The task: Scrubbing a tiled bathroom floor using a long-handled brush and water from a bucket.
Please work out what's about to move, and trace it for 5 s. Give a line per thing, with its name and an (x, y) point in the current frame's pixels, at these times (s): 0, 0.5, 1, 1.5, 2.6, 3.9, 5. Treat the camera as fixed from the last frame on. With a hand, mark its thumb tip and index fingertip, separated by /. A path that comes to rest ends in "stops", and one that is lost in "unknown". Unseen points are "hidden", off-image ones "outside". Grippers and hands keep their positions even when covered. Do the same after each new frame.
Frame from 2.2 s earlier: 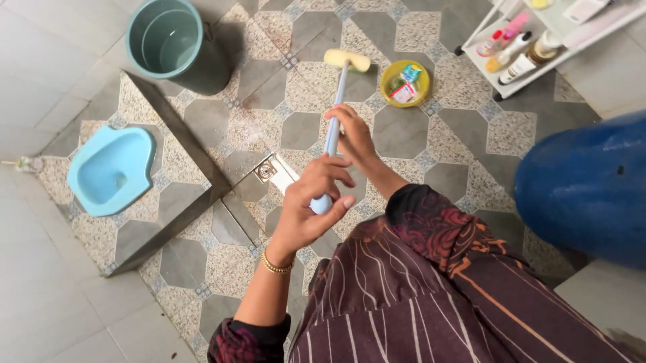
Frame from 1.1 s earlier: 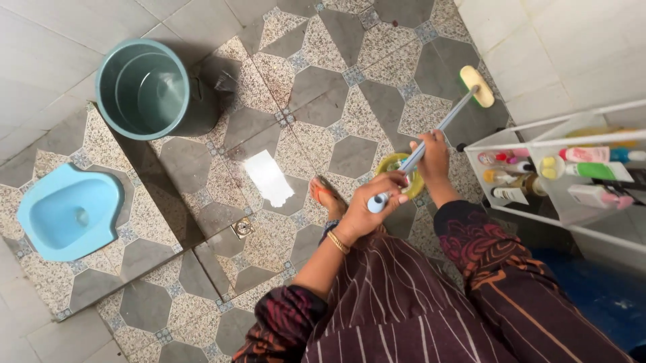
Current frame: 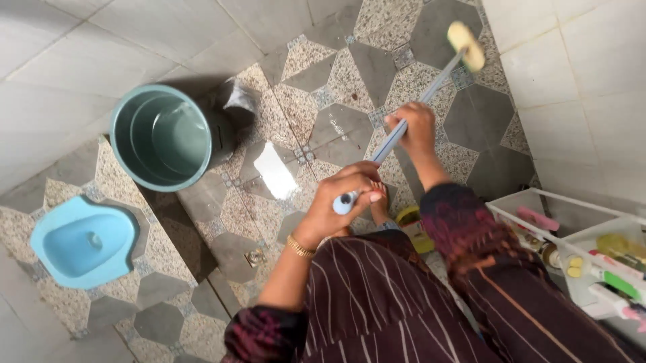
long-handled light blue scrub brush with yellow head: (406, 123) (347, 136) (377, 51) (389, 61) (350, 112) outside (272, 290)
left hand: (379, 198)/(373, 200) (411, 221)/(372, 253) (376, 96)/(373, 96) (431, 76)/(409, 113) (353, 190)/(346, 200) outside outside
right hand: (388, 113)/(398, 128) (313, 128)/(335, 149) (365, 41)/(378, 56) (359, 50)/(385, 81) (337, 108)/(352, 108) (233, 311)/(255, 309) (275, 236)/(290, 233)

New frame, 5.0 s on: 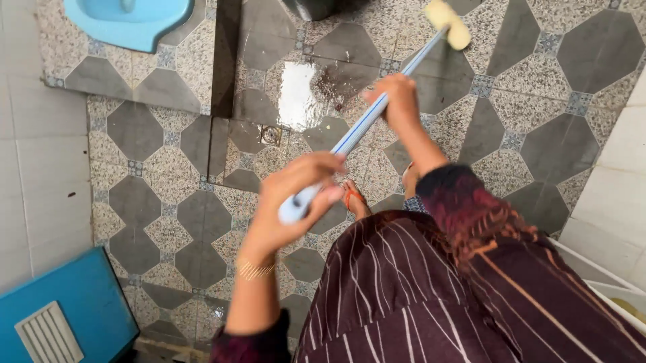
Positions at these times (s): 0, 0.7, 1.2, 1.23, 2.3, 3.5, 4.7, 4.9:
long-handled light blue scrub brush with yellow head: (369, 116) (349, 201) (343, 233) (337, 243) (224, 307) (235, 236) (98, 191) (66, 231)
left hand: (344, 193)/(340, 190) (298, 352)/(309, 319) outside outside outside (152, 334)/(163, 328) outside outside
right hand: (363, 93)/(377, 102) (351, 159)/(351, 167) (339, 185)/(346, 195) (332, 192)/(341, 201) (240, 247)/(254, 251) (271, 196)/(277, 196) (142, 162)/(152, 171) (111, 204)/(142, 208)

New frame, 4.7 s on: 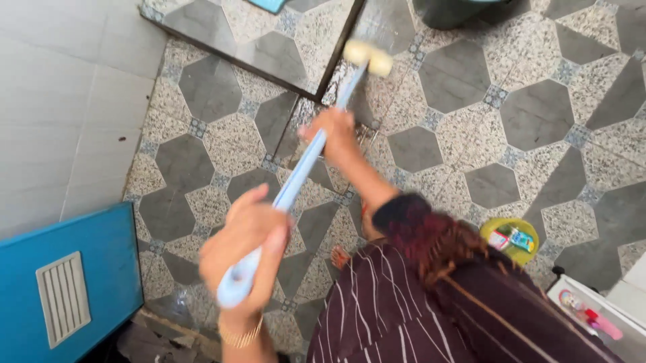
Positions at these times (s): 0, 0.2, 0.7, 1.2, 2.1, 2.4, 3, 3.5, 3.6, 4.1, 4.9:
long-handled light blue scrub brush with yellow head: (313, 151) (308, 190) (291, 205) (321, 219) (247, 259) (256, 218) (133, 293) (169, 315) (172, 337) (196, 352) (194, 278)
left hand: (279, 227)/(292, 246) (268, 332)/(270, 349) (227, 301)/(236, 315) (253, 303)/(251, 308) outside (198, 317)/(208, 319) outside outside outside outside outside
right hand: (301, 130)/(312, 142) (289, 168)/(309, 180) (296, 163)/(307, 182) (331, 185)/(341, 191) (263, 208)/(273, 220) (267, 182)/(278, 187) (136, 268)/(155, 269) (192, 261)/(205, 274) (196, 280)/(211, 290) (227, 276)/(237, 281) (230, 224)/(234, 228)

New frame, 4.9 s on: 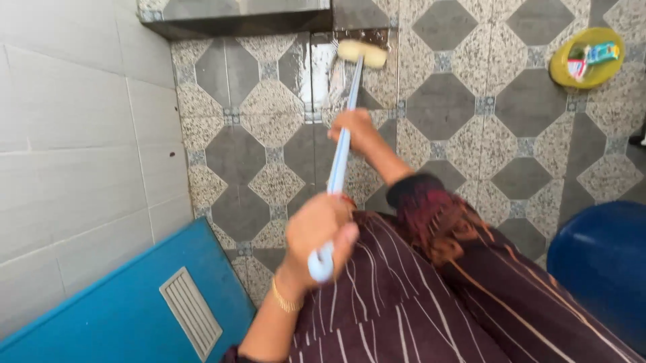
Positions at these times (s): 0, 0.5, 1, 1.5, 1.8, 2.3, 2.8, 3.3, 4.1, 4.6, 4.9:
long-handled light blue scrub brush with yellow head: (343, 146) (312, 155) (313, 144) (363, 163) (456, 199) (440, 232) (480, 303) (445, 292) (505, 344) outside (578, 349)
left hand: (359, 226)/(349, 238) (303, 226)/(304, 241) (297, 212)/(304, 224) (380, 265)/(366, 263) (450, 253)/(443, 254) (509, 357)/outside outside outside outside outside outside
right hand: (331, 135)/(336, 137) (302, 140)/(310, 147) (304, 129)/(311, 130) (340, 136)/(350, 145) (430, 173)/(438, 184) (404, 191)/(406, 196) (452, 264)/(456, 270) (413, 224)/(405, 239) (470, 290)/(467, 292) (558, 333)/(537, 333) (543, 294)/(528, 302)

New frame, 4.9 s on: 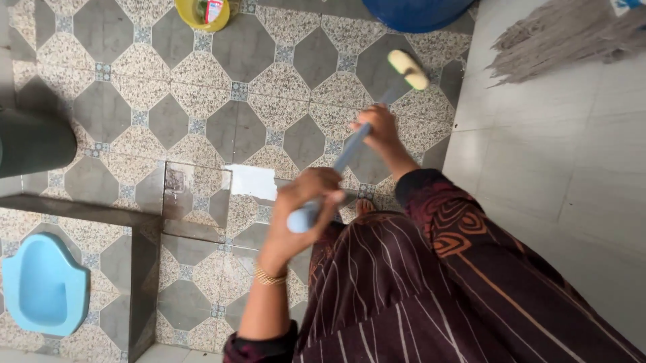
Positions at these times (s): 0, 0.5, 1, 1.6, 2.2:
long-handled light blue scrub brush with yellow head: (353, 144) (243, 105) (239, 76) (236, 28) outside
left hand: (341, 194)/(341, 203) (173, 119)/(175, 146) (161, 61)/(162, 94) (156, 8)/(159, 32) outside
right hand: (346, 125)/(365, 129) (258, 91)/(273, 110) (266, 77)/(268, 90) (253, 39)/(271, 41) outside

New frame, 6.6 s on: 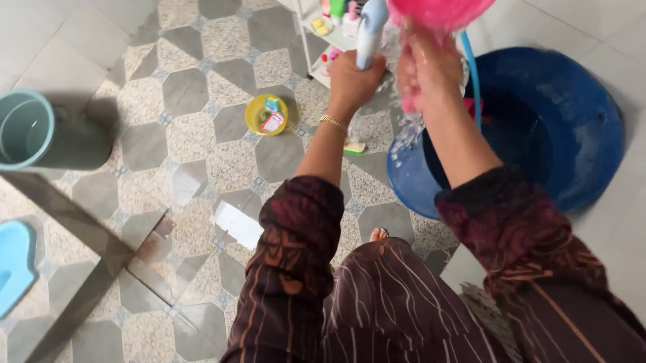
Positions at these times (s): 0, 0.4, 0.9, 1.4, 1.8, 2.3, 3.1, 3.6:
long-handled light blue scrub brush with yellow head: (363, 66) (329, 139) (321, 146) (344, 154) (317, 116) (306, 127) (251, 242) (99, 360)
pink plastic water dipper: (436, 14) (420, 57) (406, 92) (397, 115) (401, 76) (502, 84) (340, 221) hidden
left hand: (381, 60)/(373, 78) (334, 85)/(325, 85) (331, 111)/(321, 106) (360, 84)/(353, 86) (334, 114)/(331, 122) (311, 105)/(308, 117) (205, 282)/(204, 286) outside

